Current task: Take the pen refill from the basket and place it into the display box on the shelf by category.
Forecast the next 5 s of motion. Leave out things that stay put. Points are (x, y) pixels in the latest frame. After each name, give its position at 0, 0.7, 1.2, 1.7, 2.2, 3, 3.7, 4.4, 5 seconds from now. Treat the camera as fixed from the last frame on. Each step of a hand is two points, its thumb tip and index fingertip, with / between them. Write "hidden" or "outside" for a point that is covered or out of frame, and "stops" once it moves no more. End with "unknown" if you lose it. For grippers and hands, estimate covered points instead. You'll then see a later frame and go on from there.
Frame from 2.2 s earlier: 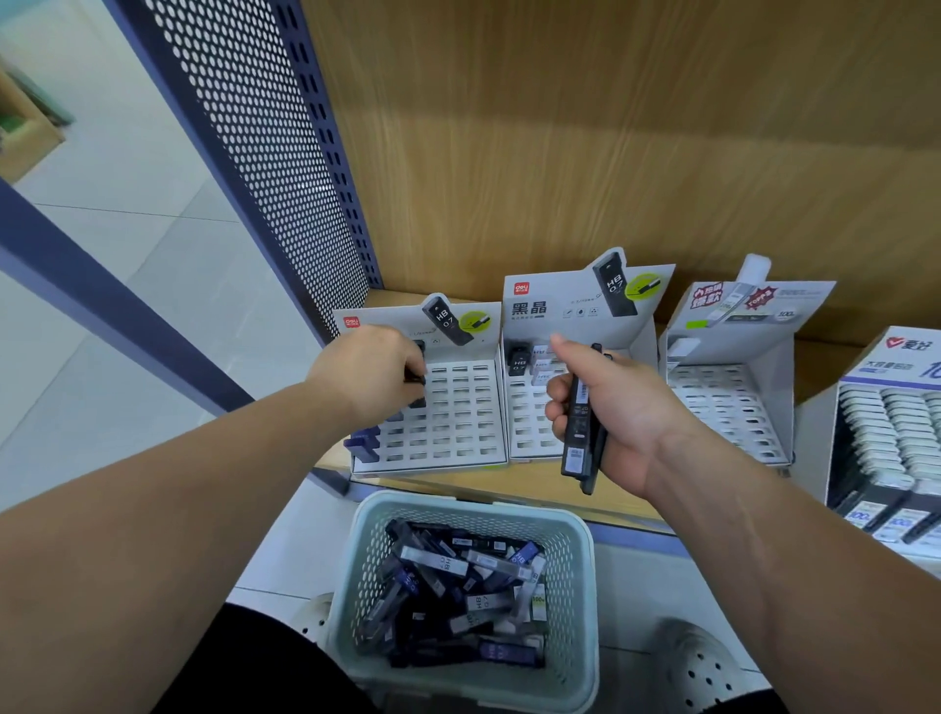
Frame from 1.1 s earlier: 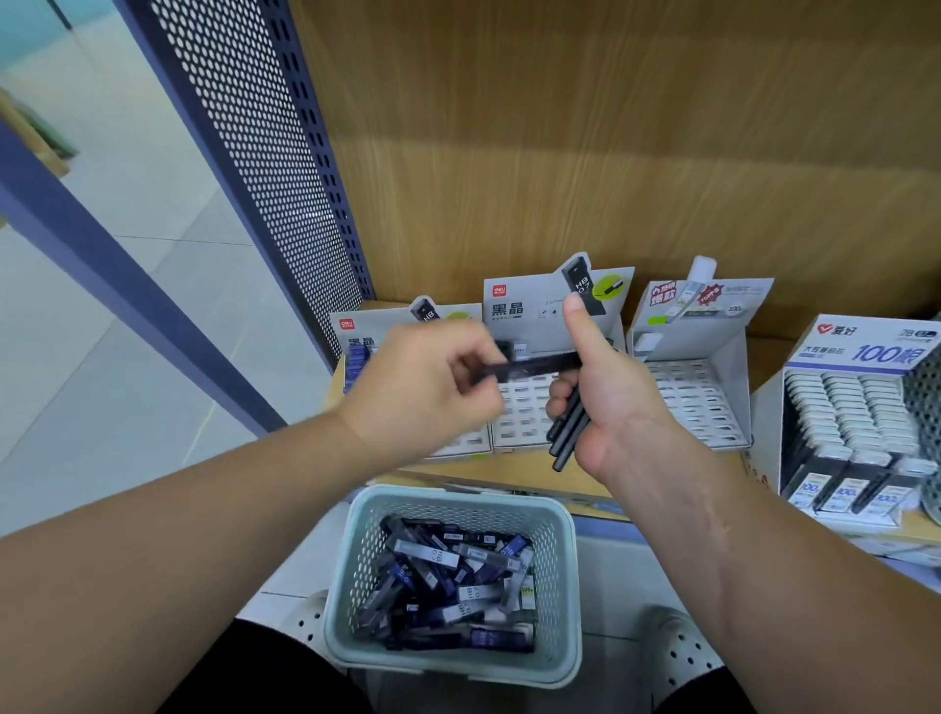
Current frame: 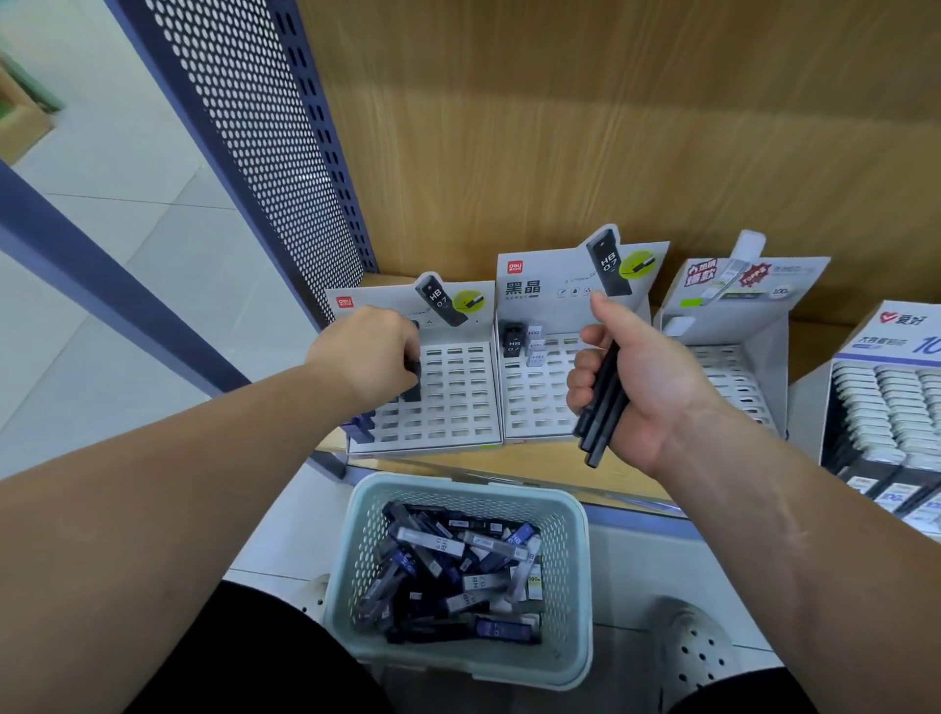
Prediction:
black refill case: hidden hidden (561, 390) (562, 338) (403, 389) (403, 389) (409, 391) hidden hidden
black refill case: hidden hidden hidden hidden hidden hidden hidden (545, 390) (460, 345)
black refill case: hidden hidden hidden hidden hidden hidden hidden (544, 432) (555, 466)
bunch of black refill cases: (603, 409) (586, 379) (571, 389) (582, 392) (578, 433) (587, 421) (574, 414) hidden hidden
left hand: (408, 372)/(411, 368) (483, 340)/(465, 359) (552, 404)/(556, 400) (504, 356)/(527, 366) (392, 354)/(388, 359) (399, 379)/(389, 385) (402, 391)/(388, 389) (521, 428)/(507, 407) (411, 334)/(415, 317)
right hand: (582, 294)/(583, 337) (607, 272)/(594, 308) (598, 266)/(565, 301) (603, 271)/(572, 293) (528, 341)/(519, 365) (562, 315)/(546, 340) (576, 312)/(554, 340) (585, 308)/(565, 344) (487, 326)/(500, 360)

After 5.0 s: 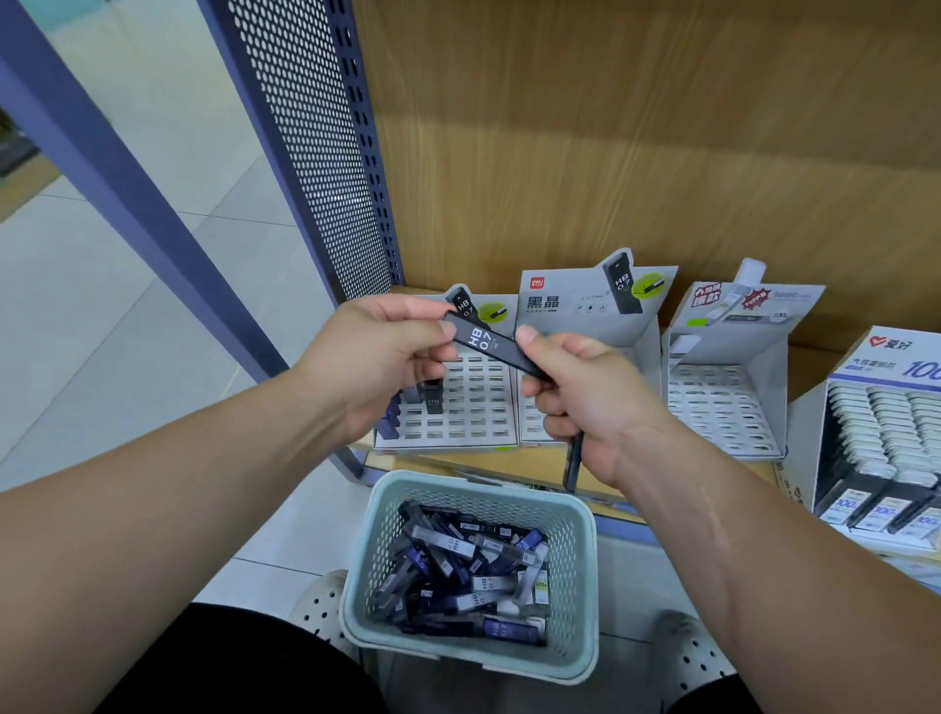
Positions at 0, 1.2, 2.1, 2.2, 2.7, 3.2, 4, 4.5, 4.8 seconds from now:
black refill case: (493, 345) (430, 400) hidden hidden hidden (433, 409) stops
black refill case: (573, 456) (600, 443) (598, 384) (600, 377) (548, 404) (551, 388) (530, 362) stops
left hand: (449, 334)/(454, 319) (417, 382)/(427, 385) (569, 398)/(574, 434) (571, 392)/(572, 416) (540, 363)/(527, 374) (434, 371)/(402, 335) (445, 406)/(407, 338) (385, 433)/(377, 371) (341, 526)/(342, 505)
right hand: (516, 330)/(527, 360) (577, 324)/(558, 357) (637, 257)/(609, 278) (635, 264)/(611, 279) (531, 391)/(527, 352) (559, 374)/(566, 368) (543, 361)/(537, 354) (492, 478)/(504, 494) (458, 564)/(476, 529)

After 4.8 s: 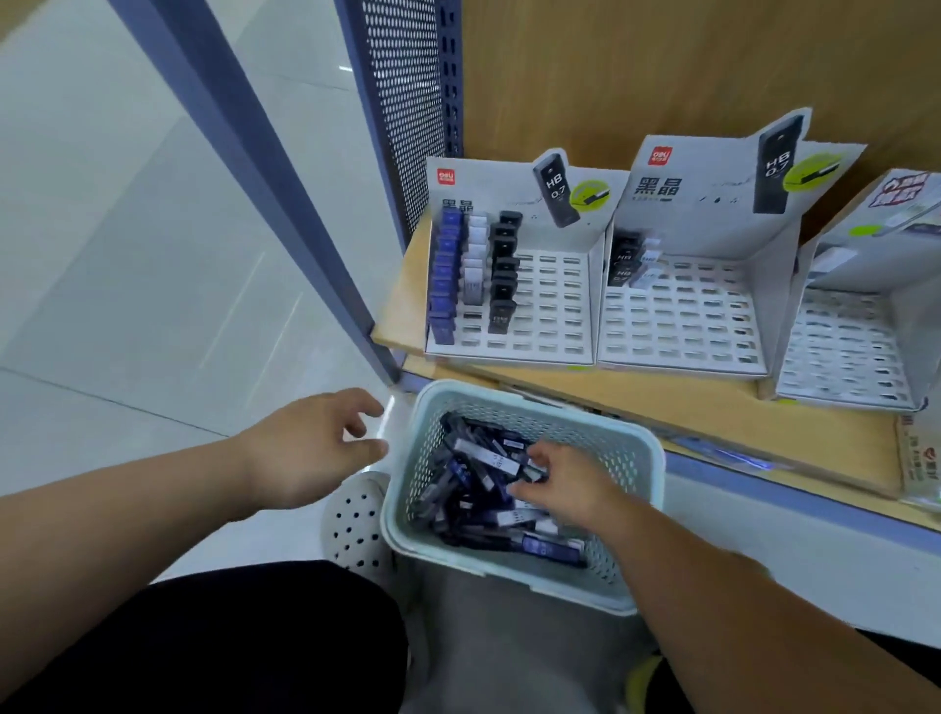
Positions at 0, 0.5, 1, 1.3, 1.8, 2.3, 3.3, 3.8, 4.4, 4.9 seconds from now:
bunch of mixed refill cases: hidden hidden hidden (461, 472) (480, 462) (562, 472) (581, 503) (564, 500) (547, 530) (550, 524)
left hand: (391, 438)/(389, 413) (396, 488)/(397, 487) (403, 488)/(409, 484) (403, 487)/(410, 482) (400, 485)/(401, 486) (418, 469)/(395, 451) (455, 486)/(443, 487) (437, 482)/(429, 478) (412, 467)/(415, 437) (413, 465)/(417, 440)
right hand: (506, 484)/(524, 449) (447, 484)/(485, 427) (449, 505)/(469, 435) (450, 501)/(462, 448) (467, 492)/(472, 454) (534, 469)/(539, 455) (554, 504)/(558, 487) (540, 496)/(538, 485) (520, 550)/(525, 541) (530, 553)/(531, 520)

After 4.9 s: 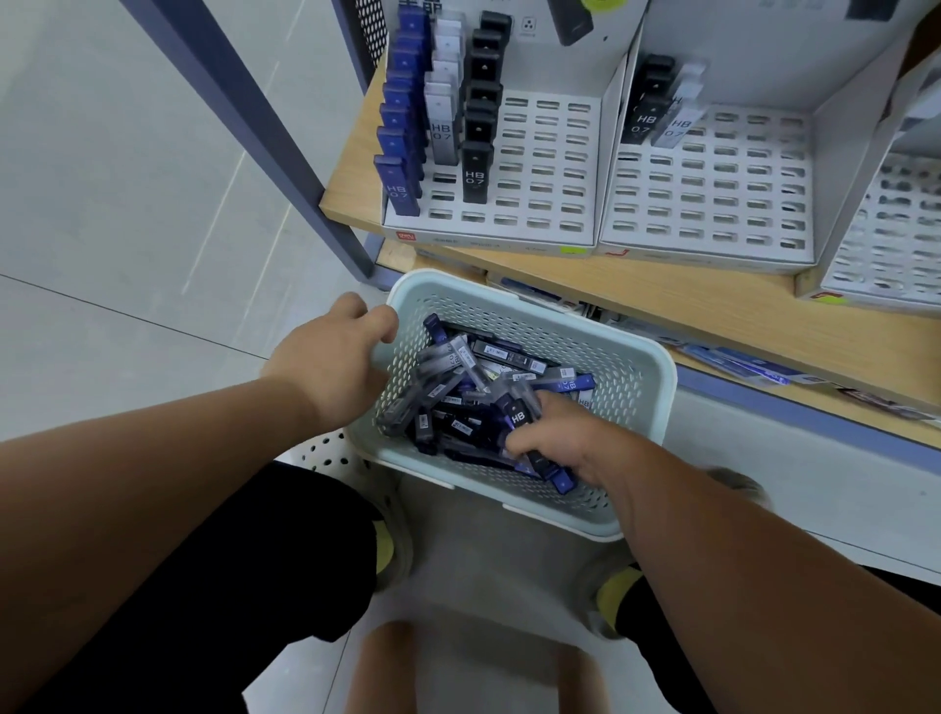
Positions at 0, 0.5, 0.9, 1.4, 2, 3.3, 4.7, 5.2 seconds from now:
bunch of mixed refill cases: (532, 434) (545, 408) (558, 405) (565, 407) (568, 410) (725, 354) (698, 139) (738, 147)
translucent white refill case: hidden hidden hidden hidden hidden (610, 336) (514, 113) (425, 82)
translucent white refill case: hidden hidden hidden hidden hidden hidden (612, 135) (648, 146)
left hand: (378, 365)/(382, 337) (459, 385)/(425, 376) (418, 407)/(417, 399) (451, 420)/(420, 402) (447, 414)/(431, 399) (673, 395)/(683, 316) (535, 64)/(570, 118) (415, 52)/outside
right hand: (506, 463)/(513, 429) (518, 421)/(532, 395) (533, 411)/(541, 387) (537, 412)/(550, 387) (542, 412)/(542, 386) (634, 280)/(618, 246) (610, 83)/(624, 80) (645, 94)/(692, 75)

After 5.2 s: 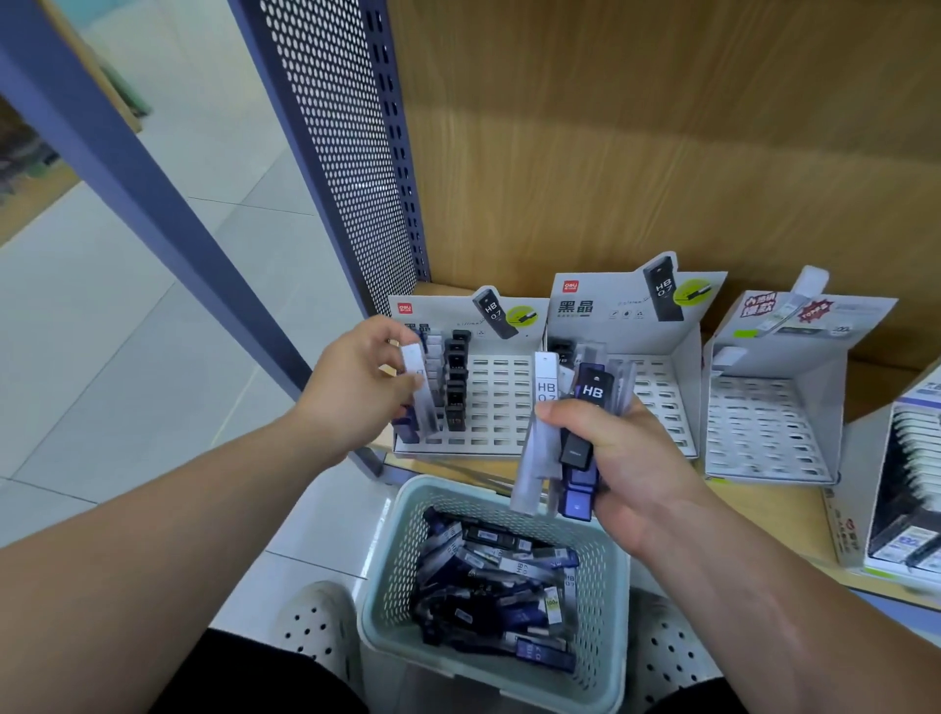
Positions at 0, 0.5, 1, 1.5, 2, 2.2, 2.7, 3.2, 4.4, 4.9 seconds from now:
translucent white refill case: hidden hidden hidden hidden hidden hidden (533, 436) (502, 432) (425, 411) (431, 414)
translucent white refill case: (538, 430) (543, 430) (538, 431) (537, 433) (537, 435) (536, 435) (519, 450) (533, 458) (548, 458) (551, 459)
left hand: (415, 374)/(414, 348) (421, 389)/(420, 383) (415, 387)/(421, 393) (419, 382)/(425, 391) (413, 397)/(424, 407) (416, 392)/(427, 398) (537, 399)/(514, 427) (520, 405)/(514, 411) (422, 401)/(419, 399) (424, 403)/(426, 400)
right hand: (531, 407)/(553, 396) (534, 407)/(553, 396) (531, 409)/(550, 398) (527, 411)/(545, 394) (529, 414)/(549, 399) (526, 416)/(546, 398) (515, 434)/(526, 397) (529, 425)/(532, 393) (539, 420)/(549, 397) (544, 422)/(552, 396)

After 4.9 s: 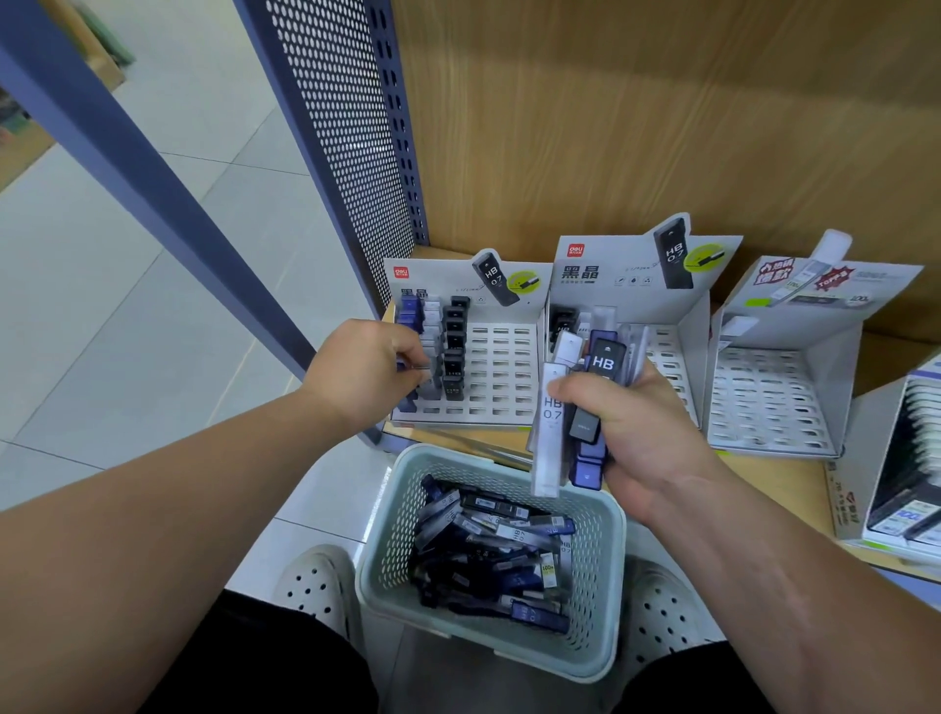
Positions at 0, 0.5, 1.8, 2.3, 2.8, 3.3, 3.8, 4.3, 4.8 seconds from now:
translucent white refill case: (565, 356) (550, 357) (508, 375) (422, 379) (417, 388) (425, 392) (424, 394) hidden hidden
translucent white refill case: (550, 430) (538, 435) (547, 407) (541, 413) (549, 413) (554, 414) (552, 414) (549, 414) (534, 371)
left hand: (421, 371)/(423, 368) (513, 344)/(523, 336) (508, 382)/(512, 354) (416, 356)/(425, 336) (423, 370)/(414, 368) (410, 386)/(413, 386) (406, 388)/(413, 389) (482, 367)/(466, 389) (523, 321)/(523, 321)
right hand: (544, 392)/(553, 365) (534, 398)/(537, 361) (540, 380)/(553, 352) (533, 382)/(548, 346) (539, 382)/(557, 345) (544, 384)/(563, 348) (541, 383)/(560, 346) (531, 387)/(554, 348) (552, 375)/(572, 352)

